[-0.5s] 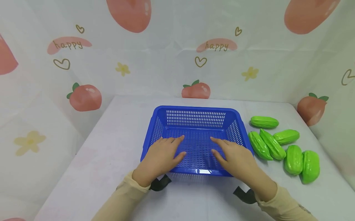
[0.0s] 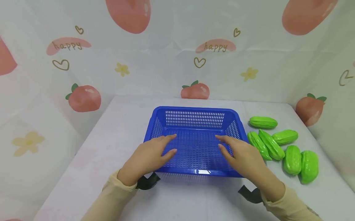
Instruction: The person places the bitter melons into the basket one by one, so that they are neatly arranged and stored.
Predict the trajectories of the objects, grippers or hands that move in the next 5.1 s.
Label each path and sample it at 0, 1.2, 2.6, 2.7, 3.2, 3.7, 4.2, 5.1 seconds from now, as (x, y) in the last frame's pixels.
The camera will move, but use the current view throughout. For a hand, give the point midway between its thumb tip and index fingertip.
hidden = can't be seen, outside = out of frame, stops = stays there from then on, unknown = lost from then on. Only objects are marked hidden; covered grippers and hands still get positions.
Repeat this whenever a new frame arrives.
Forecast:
left hand: (175, 144) (140, 128) (139, 128) (140, 128) (144, 130) (146, 132) stops
right hand: (217, 142) (254, 131) (263, 137) (262, 138) (260, 138) (260, 140) (260, 140) (258, 144)

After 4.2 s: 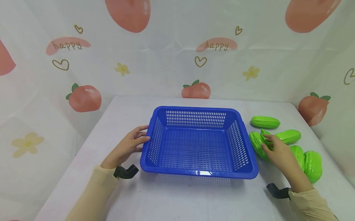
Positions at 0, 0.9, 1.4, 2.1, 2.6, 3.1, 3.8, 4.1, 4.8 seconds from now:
green bitter melon: (258, 145) (258, 145) (259, 145) (259, 144) (263, 142) (268, 128) (238, 118) (218, 118) (193, 126)
right hand: (262, 141) (261, 144) (261, 146) (261, 146) (265, 142) (271, 127) (241, 114) (222, 116) (194, 121)

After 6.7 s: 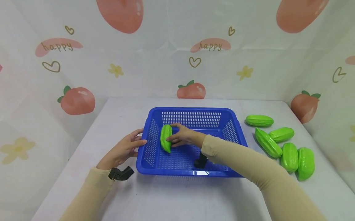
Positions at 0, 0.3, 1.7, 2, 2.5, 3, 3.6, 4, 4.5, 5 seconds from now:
right hand: (166, 133) (165, 133) (165, 134) (165, 133) (165, 133) (165, 134) (166, 134) (166, 134) (169, 132) (176, 126)

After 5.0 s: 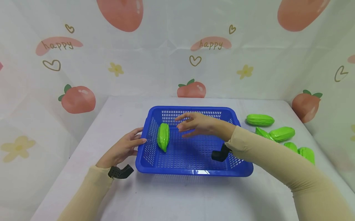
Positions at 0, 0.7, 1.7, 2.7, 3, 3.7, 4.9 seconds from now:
green bitter melon: (265, 134) (265, 134) (265, 134) (265, 134) (265, 134) (262, 140) (255, 139)
right hand: (176, 125) (234, 109) (288, 129) (275, 135) (272, 135) (266, 136) (259, 142)

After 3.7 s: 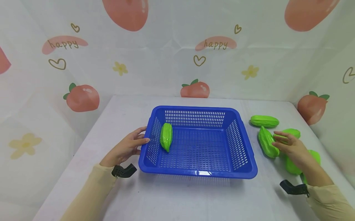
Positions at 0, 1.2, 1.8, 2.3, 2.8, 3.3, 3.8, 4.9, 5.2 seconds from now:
green bitter melon: (268, 142) (260, 141) (259, 141) (263, 139) (269, 132) (276, 116) (260, 103) (204, 118) (197, 124)
right hand: (271, 138) (264, 144) (264, 144) (266, 140) (276, 130) (289, 113) (268, 97) (206, 105) (198, 111)

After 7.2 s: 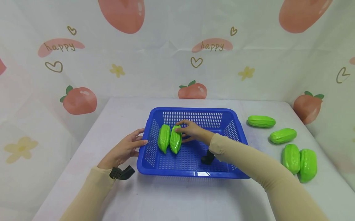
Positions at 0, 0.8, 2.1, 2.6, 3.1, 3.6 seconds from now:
right hand: (173, 128) (172, 131) (172, 130) (173, 130) (177, 127) (189, 123)

